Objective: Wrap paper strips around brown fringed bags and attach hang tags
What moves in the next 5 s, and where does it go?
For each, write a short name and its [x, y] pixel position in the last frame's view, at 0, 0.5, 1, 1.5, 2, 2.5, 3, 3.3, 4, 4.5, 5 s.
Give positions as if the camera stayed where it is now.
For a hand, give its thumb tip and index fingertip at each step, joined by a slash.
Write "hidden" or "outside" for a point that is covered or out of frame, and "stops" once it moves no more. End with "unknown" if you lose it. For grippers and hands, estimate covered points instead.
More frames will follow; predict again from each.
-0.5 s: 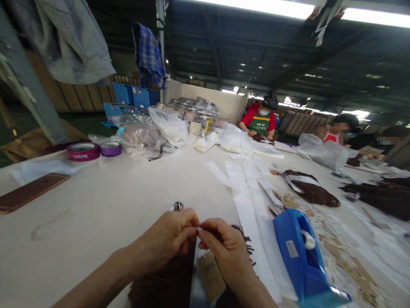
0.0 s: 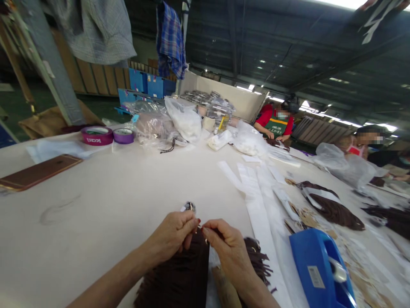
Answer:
brown cardboard hang tag: [224, 288] [217, 267] hidden hidden hidden hidden [191, 203] stops
brown fringed bag with paper band: [195, 275] [195, 275] [198, 267] [198, 264] [196, 263] [196, 264] [195, 263] [196, 265] [197, 266] stops
left hand: [204, 218]/[193, 235] [187, 206]/[186, 212] [185, 213]/[178, 215] [186, 218]/[177, 219] [180, 221]/[176, 217] [176, 217]/[177, 211] [177, 214]/[176, 208] [176, 215]/[176, 209] [176, 216]/[176, 209] [176, 217]/[177, 211] [166, 229]/[171, 227]
right hand: [204, 229]/[201, 233] [196, 214]/[196, 219] [195, 216]/[194, 223] [189, 218]/[188, 225] [186, 222]/[186, 227] [188, 220]/[187, 227] [182, 214]/[183, 221] [182, 215]/[183, 222] [177, 216]/[180, 224] [175, 219]/[175, 226] [177, 220]/[177, 227]

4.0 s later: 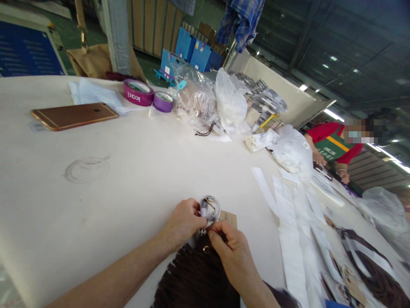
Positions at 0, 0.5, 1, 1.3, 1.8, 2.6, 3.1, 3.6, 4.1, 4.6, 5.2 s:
left hand: [203, 223]/[205, 214] [203, 223]/[204, 215] [190, 235]/[195, 235] [194, 231]/[196, 237] [187, 221]/[189, 228] [192, 227]/[195, 233] [191, 224]/[193, 231] unknown
right hand: [211, 230]/[211, 242] [207, 232]/[204, 242] [206, 232]/[204, 240] [206, 231]/[204, 240] [209, 237]/[195, 228] [210, 237]/[196, 226] [207, 239]/[195, 223] [208, 237]/[195, 231] [207, 238]/[198, 242] [208, 240]/[196, 240] [201, 228]/[196, 224]

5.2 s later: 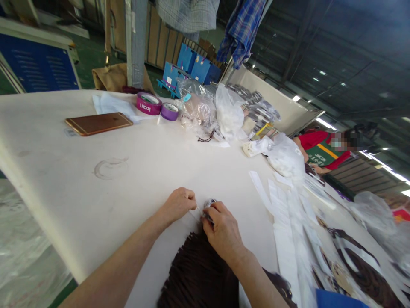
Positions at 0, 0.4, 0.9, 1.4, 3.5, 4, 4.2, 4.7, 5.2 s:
brown cardboard hang tag: hidden hidden hidden [225, 220] [203, 229] [190, 227] [184, 226] [170, 225] [165, 218]
brown fringed bag with paper band: [209, 274] [210, 274] [210, 273] [218, 274] [218, 274] [218, 274] [218, 274] [219, 272] [212, 267]
left hand: [194, 206]/[192, 209] [196, 205]/[193, 208] [202, 222]/[209, 212] [206, 217]/[203, 217] [206, 268]/[205, 253] unknown
right hand: [207, 219]/[202, 217] [205, 217]/[202, 220] [207, 215]/[203, 217] [233, 222]/[226, 214] [199, 228]/[205, 231] unknown

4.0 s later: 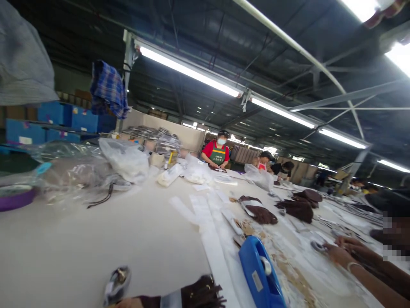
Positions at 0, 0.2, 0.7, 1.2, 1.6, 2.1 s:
brown fringed bag with paper band: [176, 298] [176, 298] outside outside outside outside

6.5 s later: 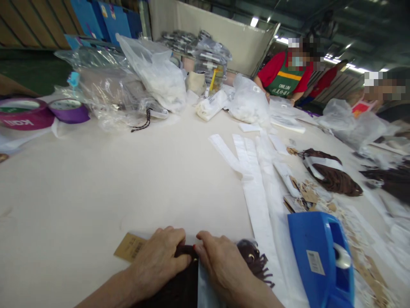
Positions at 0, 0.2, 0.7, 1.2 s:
brown fringed bag with paper band: [195, 282] [205, 294] [213, 296] [214, 295]
left hand: [185, 254]/[181, 256] [195, 254]/[192, 258] [217, 240]/[217, 232] outside/[237, 277]
right hand: [198, 244]/[196, 245] [200, 243]/[204, 250] [213, 214]/[216, 216] [213, 214]/[217, 218]

